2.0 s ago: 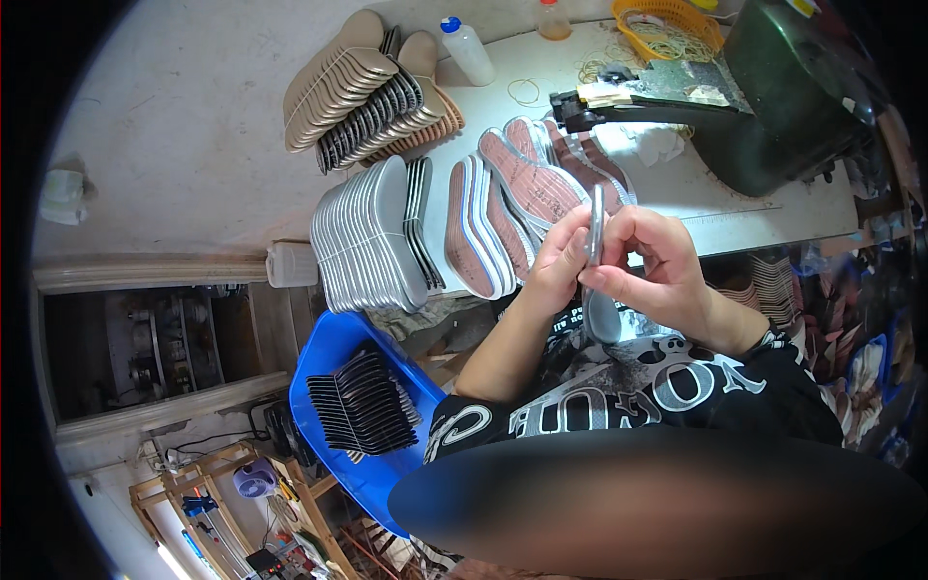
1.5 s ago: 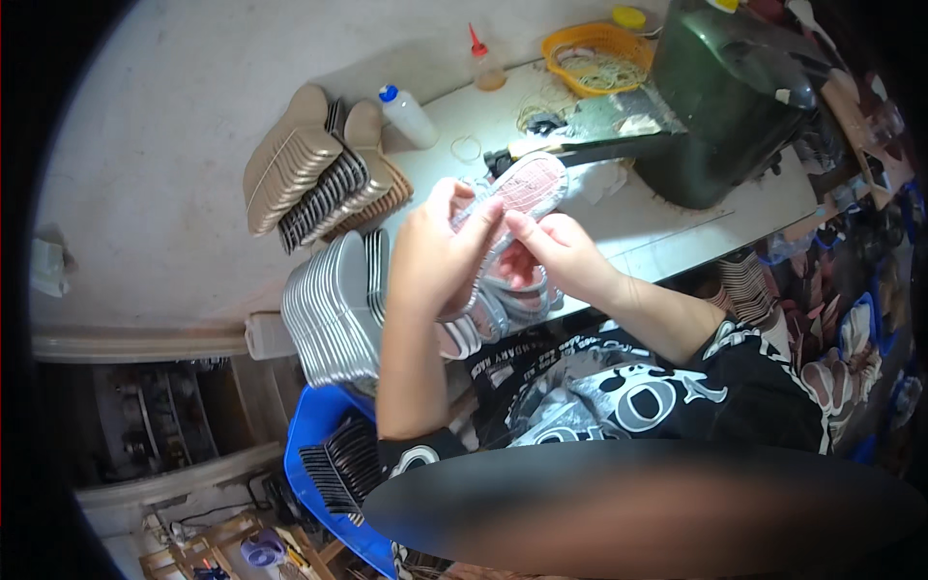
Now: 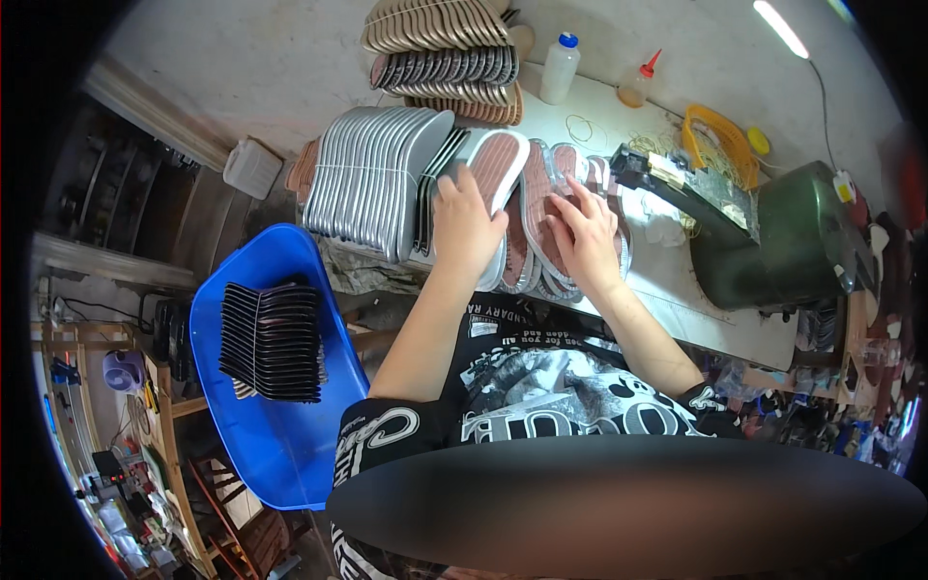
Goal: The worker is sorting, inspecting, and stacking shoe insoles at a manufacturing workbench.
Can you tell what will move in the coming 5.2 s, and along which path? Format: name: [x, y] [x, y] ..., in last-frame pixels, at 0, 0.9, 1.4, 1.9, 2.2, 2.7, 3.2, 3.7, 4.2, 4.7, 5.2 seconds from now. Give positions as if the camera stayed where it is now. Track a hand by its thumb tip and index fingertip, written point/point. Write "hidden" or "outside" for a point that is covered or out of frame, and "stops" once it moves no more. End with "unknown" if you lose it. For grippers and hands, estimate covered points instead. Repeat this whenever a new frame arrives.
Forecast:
pink insole with silver edging: [548, 220] [593, 210] stops
pink insole with silver edging: [487, 196] [669, 202] [679, 151] [696, 167] [709, 164] [721, 128] [709, 102] [740, 153] [758, 205] [757, 187] [745, 145]
left hand: [500, 210]/[462, 173] [639, 216]/[635, 201] [648, 180]/[627, 154] [649, 150]/[618, 133] [652, 142]/[619, 134] [644, 143]/[637, 118] [633, 161]/[615, 147] [639, 166]/[603, 169] [647, 181]/[611, 188] [634, 152]/[605, 155] [639, 126]/[628, 95]
right hand: [554, 225]/[559, 198] [642, 257]/[617, 255] [632, 240]/[618, 243] [655, 236]/[637, 226] [655, 246]/[630, 243] [655, 195]/[626, 199] [668, 178]/[633, 180] [665, 178]/[638, 180] [647, 205]/[626, 206] [636, 266]/[614, 272] [650, 192]/[623, 196]

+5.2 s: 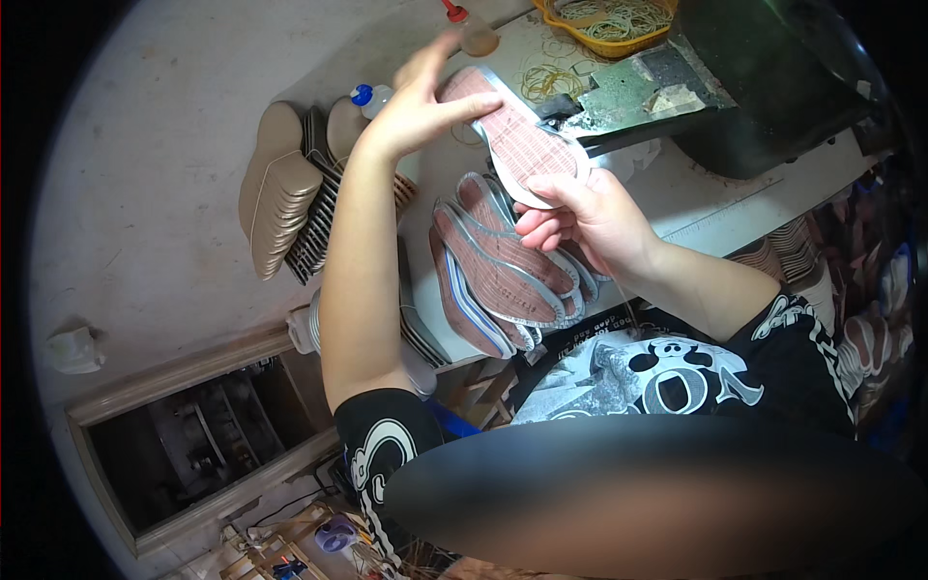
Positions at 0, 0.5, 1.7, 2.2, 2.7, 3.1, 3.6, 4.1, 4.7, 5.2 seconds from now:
pink insole with silver edging: [518, 141] [501, 159] [585, 223] [540, 177] [499, 308] [499, 302] [492, 250] [502, 263] [498, 273] [498, 273]
pink insole with silver edging: [457, 302] [457, 302] [457, 302] [457, 302] [457, 302] [459, 281] [462, 265] [440, 273] [559, 266] [549, 242]
left hand: [489, 96]/[457, 67] [513, 150]/[495, 146] [538, 144]/[524, 200] [477, 100]/[478, 139] [446, 269]/[480, 280] [416, 261]/[450, 240] [463, 256]/[420, 255] [447, 283]/[420, 266] [532, 275]/[533, 241] [567, 251]/[530, 223]
right hand: [544, 183]/[527, 204] [554, 151]/[526, 184] [575, 234]/[569, 241] [569, 194]/[560, 215] [553, 397]/[534, 344] [558, 346]/[548, 321] [540, 263]/[511, 241] [537, 289]/[517, 251] [571, 283]/[530, 267] [573, 288]/[582, 286]

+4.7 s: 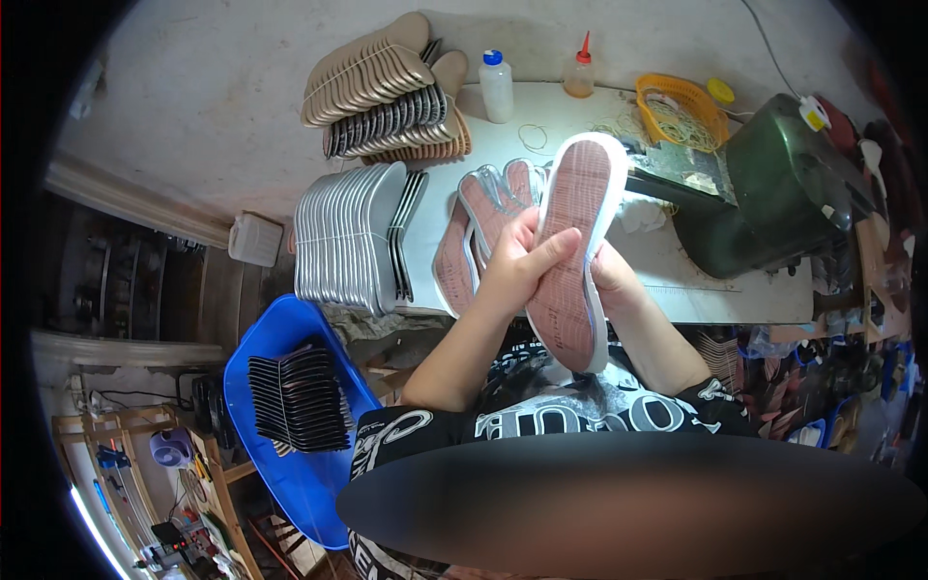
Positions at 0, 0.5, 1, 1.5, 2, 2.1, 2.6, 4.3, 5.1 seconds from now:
pink insole with silver edging: [576, 249] [568, 235] [586, 189] [602, 175] [582, 164] [579, 159] [560, 147] [594, 175] [577, 141]
left hand: [567, 233]/[568, 219] [590, 238]/[563, 213] [586, 138]/[579, 140] [600, 123]/[572, 128] [592, 125]/[581, 109] [587, 153]/[590, 140] [578, 152]/[564, 151] [570, 123]/[540, 149] [582, 148]/[568, 140]
right hand: [594, 253]/[553, 239] [578, 272]/[580, 279] [607, 245]/[591, 249] [611, 226]/[591, 231] [608, 195]/[589, 194] [604, 188]/[585, 187] [615, 171]/[584, 170] [595, 225]/[577, 233] [609, 165]/[584, 178]

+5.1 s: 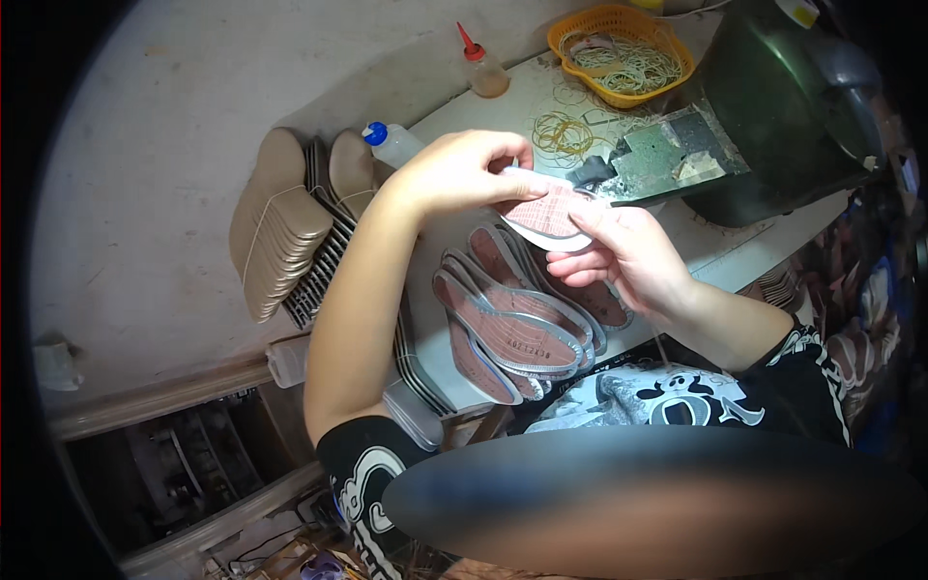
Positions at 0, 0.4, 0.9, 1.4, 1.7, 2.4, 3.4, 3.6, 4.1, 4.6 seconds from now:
pink insole with silver edging: [525, 206] [494, 267] [537, 307] [614, 278] [596, 244] [496, 326] [471, 343] stops
pink insole with silver edging: [477, 362] [477, 362] [477, 362] [477, 362] [477, 362] [471, 339] [545, 367] [569, 354] [536, 299] [572, 229]
left hand: [537, 189]/[517, 180] [538, 209]/[511, 225] [548, 224]/[541, 251] [554, 205]/[544, 250] [537, 169]/[524, 212] [483, 335]/[437, 327] [536, 330]/[537, 296] [569, 320]/[564, 288] [542, 247]/[523, 228] [546, 154]/[517, 157]
right hand: [579, 206]/[557, 228] [580, 207]/[561, 230] [579, 206]/[558, 220] [607, 269]/[597, 277] [621, 260]/[608, 268] [515, 340]/[508, 308] [579, 347]/[552, 339] [590, 344]/[575, 338] [584, 322]/[574, 318] [617, 260]/[597, 263]

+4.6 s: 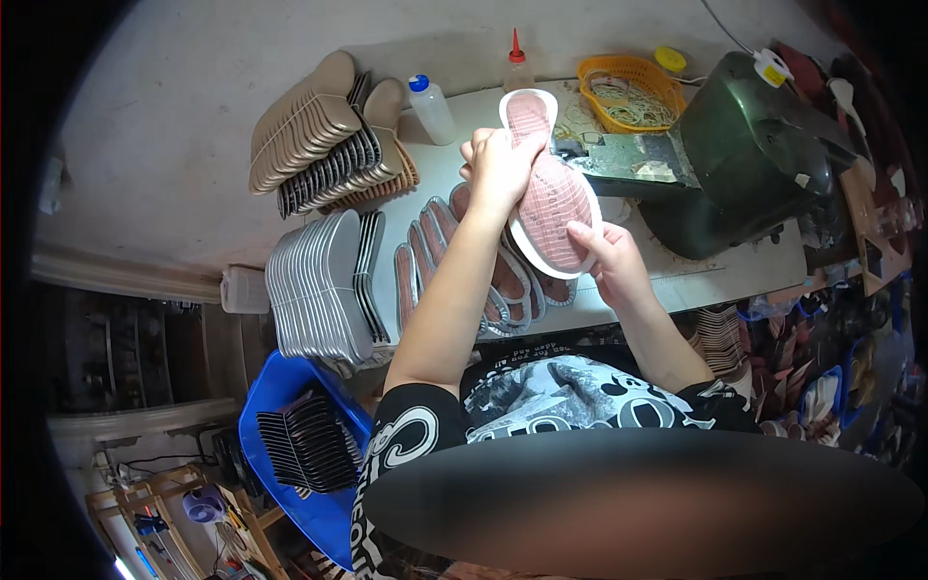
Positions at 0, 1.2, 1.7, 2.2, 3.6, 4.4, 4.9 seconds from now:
pink insole with silver edging: [547, 188] [503, 160] [498, 199] [570, 229] [538, 148] [503, 159] [495, 187]
left hand: [543, 141]/[519, 143] [533, 164]/[511, 162] [525, 168]/[495, 188] [536, 176]/[515, 213] [534, 167]/[529, 148] [529, 170]/[519, 180] [531, 177]/[510, 198]
right hand: [576, 227]/[559, 230] [562, 176]/[535, 190] [556, 168]/[535, 185] [551, 198]/[542, 201] [552, 185]/[527, 193] [566, 177]/[536, 188] [568, 170]/[541, 192]

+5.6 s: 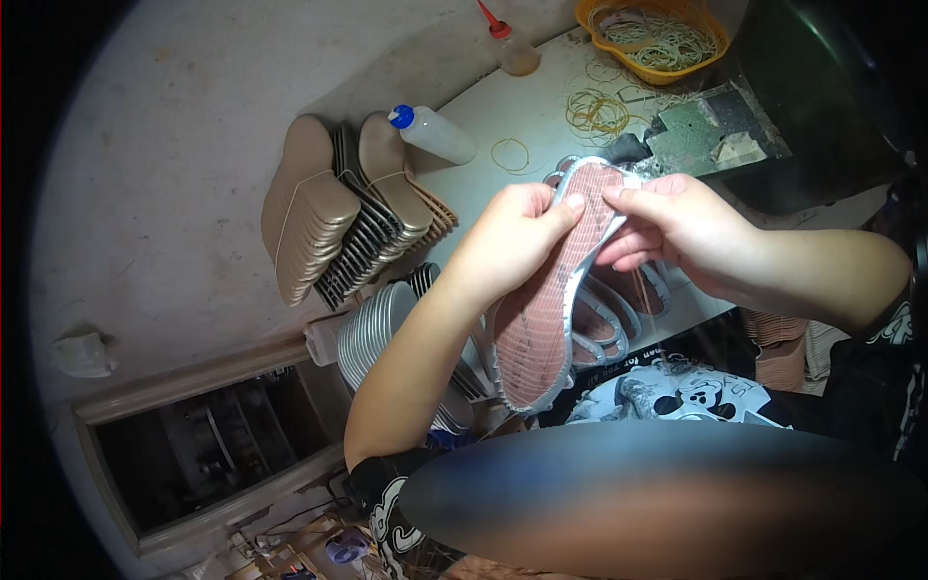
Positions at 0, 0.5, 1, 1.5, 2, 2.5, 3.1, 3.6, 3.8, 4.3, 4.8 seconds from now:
pink insole with silver edging: [554, 280] [632, 253] [571, 252] [579, 341] [607, 357] [608, 328] [609, 274] [615, 175] [571, 206] [555, 387] [560, 349]
left hand: [577, 205]/[574, 229] [589, 178]/[578, 238] [530, 156]/[540, 186] [564, 316]/[593, 306] [584, 328]/[615, 345] [612, 327]/[620, 323] [577, 232]/[566, 210] [565, 111]/[541, 123] [522, 130]/[531, 132] [541, 365]/[578, 373] [513, 311]/[521, 286]
right hand: [610, 191]/[593, 222] [651, 291]/[635, 297] [599, 299]/[579, 295] [620, 343]/[631, 325] [638, 340]/[648, 338] [646, 334]/[654, 322] [670, 310]/[644, 295] [660, 231]/[640, 251] [615, 271]/[613, 280] [586, 415]/[597, 406] [594, 377]/[597, 357]

